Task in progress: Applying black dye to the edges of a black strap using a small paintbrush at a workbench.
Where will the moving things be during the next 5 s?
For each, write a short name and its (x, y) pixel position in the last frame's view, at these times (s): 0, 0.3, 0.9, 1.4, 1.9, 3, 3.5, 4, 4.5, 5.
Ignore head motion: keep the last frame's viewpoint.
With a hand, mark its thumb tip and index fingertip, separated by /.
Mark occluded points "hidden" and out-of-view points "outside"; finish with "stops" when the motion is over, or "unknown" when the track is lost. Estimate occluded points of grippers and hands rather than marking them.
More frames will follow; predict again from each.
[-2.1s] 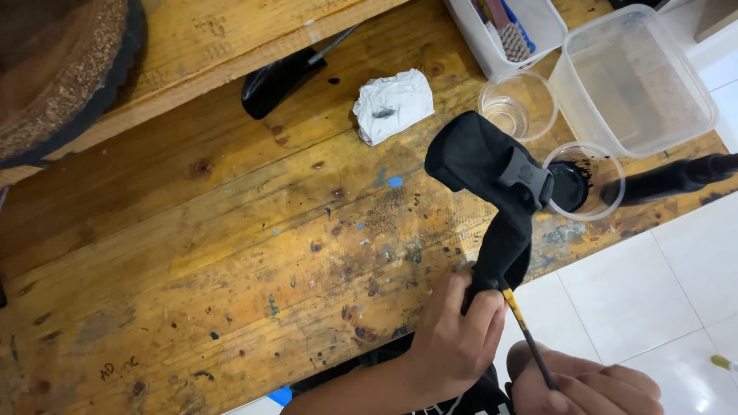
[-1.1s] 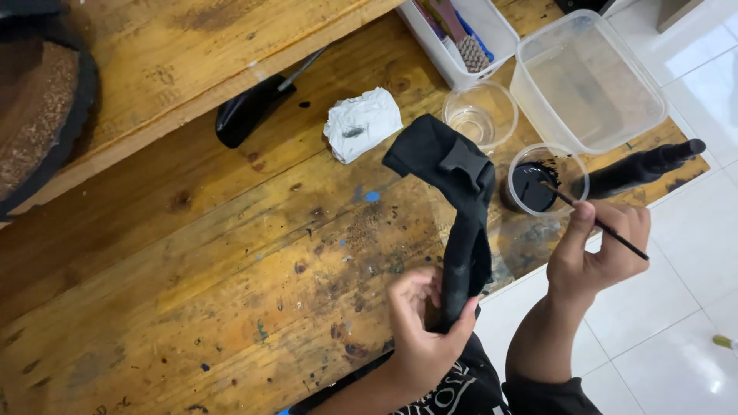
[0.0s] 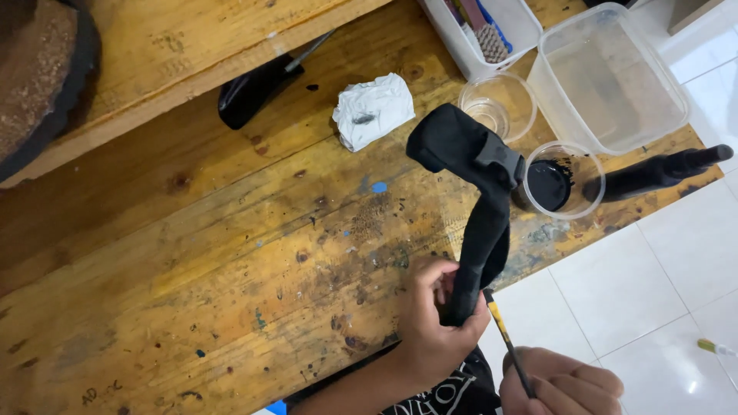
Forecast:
black padded strap with buckle: (492, 207) (499, 208) (501, 211) (501, 212) (501, 213) (499, 212) (485, 211) (483, 211) (473, 211) (463, 220)
small black paintbrush with gold ferrule: (520, 371) (516, 369) (514, 367) (509, 364) (519, 359) (514, 367) (612, 233) (595, 219) (636, 333) (533, 359)
left hand: (480, 293)/(456, 265) (480, 297)/(458, 266) (479, 298)/(458, 267) (476, 300)/(458, 267) (480, 297)/(457, 267) (475, 300)/(459, 267) (481, 292)/(454, 262) (481, 291)/(453, 260) (478, 292)/(448, 261) (472, 303)/(439, 273)
right hand: (552, 364)/(535, 407) (537, 370)/(517, 381) (543, 364)/(523, 380) (533, 354)/(515, 378) (546, 370)/(527, 376) (540, 364)/(520, 378) (619, 218)/(599, 233) (598, 201)/(584, 219) (673, 361)/(639, 357) (573, 412)/(540, 371)

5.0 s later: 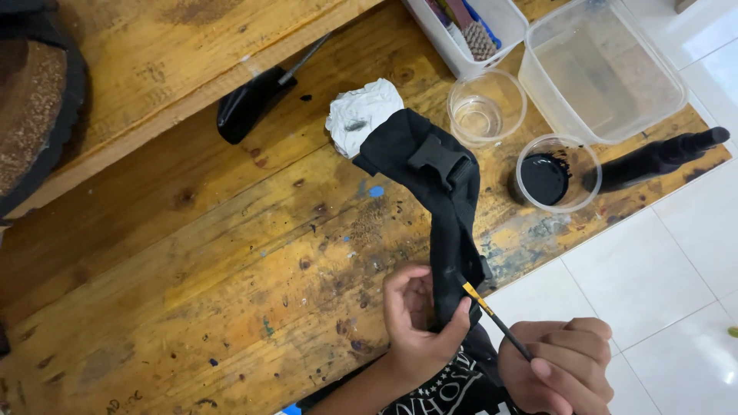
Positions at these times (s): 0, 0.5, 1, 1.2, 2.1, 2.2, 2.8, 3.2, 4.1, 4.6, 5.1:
small black paintbrush with gold ferrule: (528, 355) (525, 349) (528, 355) (526, 353) (510, 367) (504, 361) (492, 364) (502, 368) (518, 360) (509, 364) (506, 349)
left hand: (466, 301)/(430, 273) (465, 307)/(429, 278) (459, 306)/(425, 278) (460, 307)/(426, 279) (456, 308)/(425, 278) (457, 307)/(426, 278) (462, 306)/(427, 279) (457, 307)/(425, 280) (456, 309)/(421, 283) (454, 309)/(417, 286) (452, 307)/(414, 287)
right hand: (569, 408)/(537, 367) (567, 404)/(540, 362) (575, 400)/(538, 364) (572, 405)/(538, 364) (540, 405)/(517, 375) (538, 384)/(509, 373) (518, 340)/(496, 373) (534, 379)/(506, 380) (551, 409)/(522, 369) (549, 409)/(516, 374) (532, 391)/(512, 361)

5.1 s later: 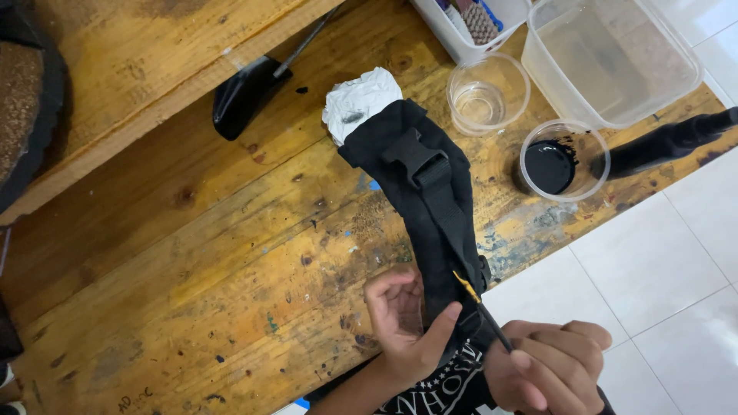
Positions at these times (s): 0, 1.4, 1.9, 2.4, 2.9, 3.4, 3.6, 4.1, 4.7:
small black paintbrush with gold ferrule: (507, 345) (607, 199) (662, 310) (509, 346) (506, 335) (510, 342) (511, 339) (507, 331) (510, 346)
left hand: (452, 302)/(413, 282) (441, 296)/(415, 292) (435, 299)/(412, 295) (439, 305)/(415, 302) (439, 309)/(416, 306) stops
right hand: (533, 387)/(514, 356) (610, 178)/(594, 195) (675, 311)/(650, 303) (537, 388)/(514, 351) (532, 377)/(511, 347) (540, 383)/(517, 356) (541, 386)/(518, 352) (535, 371)/(515, 344) (532, 383)/(514, 356)

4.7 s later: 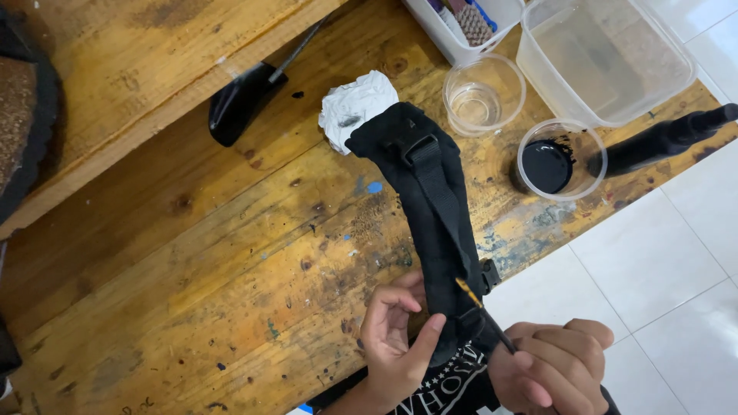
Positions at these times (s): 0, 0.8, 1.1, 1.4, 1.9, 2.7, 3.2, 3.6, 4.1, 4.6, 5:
small black paintbrush with gold ferrule: (512, 349) (505, 338) (499, 333) (495, 338) (491, 338) (568, 246) (609, 197) (605, 198) (523, 355) (512, 348) (506, 347)
right hand: (536, 388)/(517, 358) (540, 383)/(517, 351) (527, 380)/(509, 347) (522, 388)/(506, 351) (517, 385)/(504, 354) (635, 345)/(610, 344) (608, 178)/(593, 191) (605, 181)/(593, 192) (568, 403)/(536, 364) (544, 388)/(516, 353) (537, 389)/(511, 353)

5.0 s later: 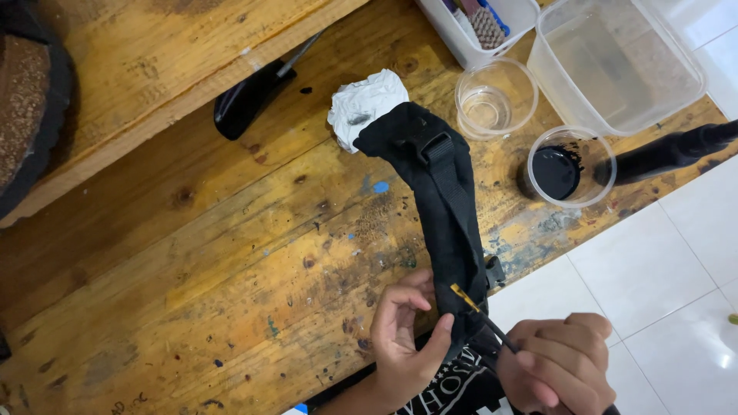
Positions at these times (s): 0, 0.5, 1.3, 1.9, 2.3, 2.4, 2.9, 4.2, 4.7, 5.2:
small black paintbrush with gold ferrule: (515, 350) (512, 355) (533, 348) (535, 335) (527, 338) (531, 349) (501, 353) (660, 287) (619, 212) (614, 201)
left hand: (449, 313)/(425, 312) (449, 314)/(427, 312) (449, 314)/(428, 313) (451, 317)/(430, 315) (452, 316)/(430, 314) (451, 315)/(430, 313) (451, 316)/(429, 313) (442, 307)/(416, 300) (442, 310)/(421, 308) (467, 321)/(445, 308)
right hand: (548, 394)/(520, 357) (546, 403)/(516, 363) (579, 387)/(542, 354) (580, 373)/(543, 341) (572, 373)/(538, 346) (576, 387)/(538, 355) (533, 392)/(505, 368) (685, 290)/(657, 280) (625, 201)/(601, 202) (617, 186)/(595, 192)

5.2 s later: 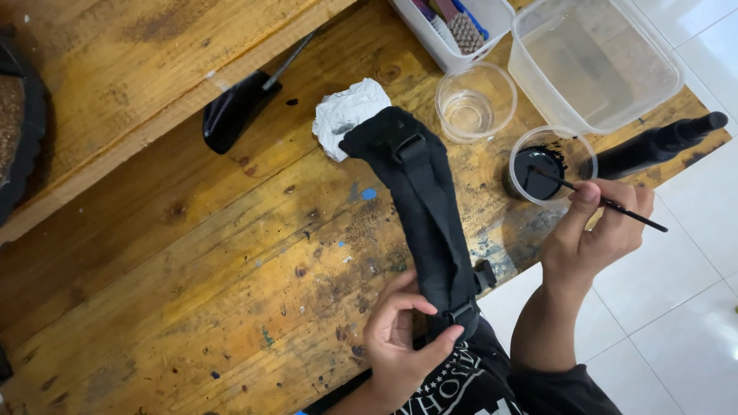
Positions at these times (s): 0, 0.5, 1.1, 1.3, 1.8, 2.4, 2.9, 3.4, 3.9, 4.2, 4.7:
black padded strap with buckle: (431, 221) (445, 228) (458, 243) (456, 244) (451, 249) (503, 248) (541, 252) (530, 250) (409, 262) (348, 264) (368, 277)
small black paintbrush with gold ferrule: (598, 199) (673, 229) (612, 305) (541, 354) (521, 380) (601, 372) (602, 360) (579, 350) (553, 394) (499, 355) (486, 381)
left hand: (457, 326)/(435, 313) (459, 332)/(420, 301) (460, 360)/(421, 311) (450, 358)/(414, 318) (443, 362)/(439, 342) (476, 379)/(480, 355) (510, 380)/(491, 353) (510, 374)/(490, 355) (413, 389)/(384, 380) (373, 394)/(345, 373) (356, 407)/outside
right hand: (600, 184)/(580, 191) (726, 252)/(685, 227) (628, 317)/(617, 309) (542, 367)/(529, 354) (529, 411)/(502, 366) (596, 403)/(551, 369) (548, 370)/(533, 361) (520, 360)/(516, 356) (572, 412)/(545, 392) (499, 371)/(467, 361) (447, 399)/(424, 371)

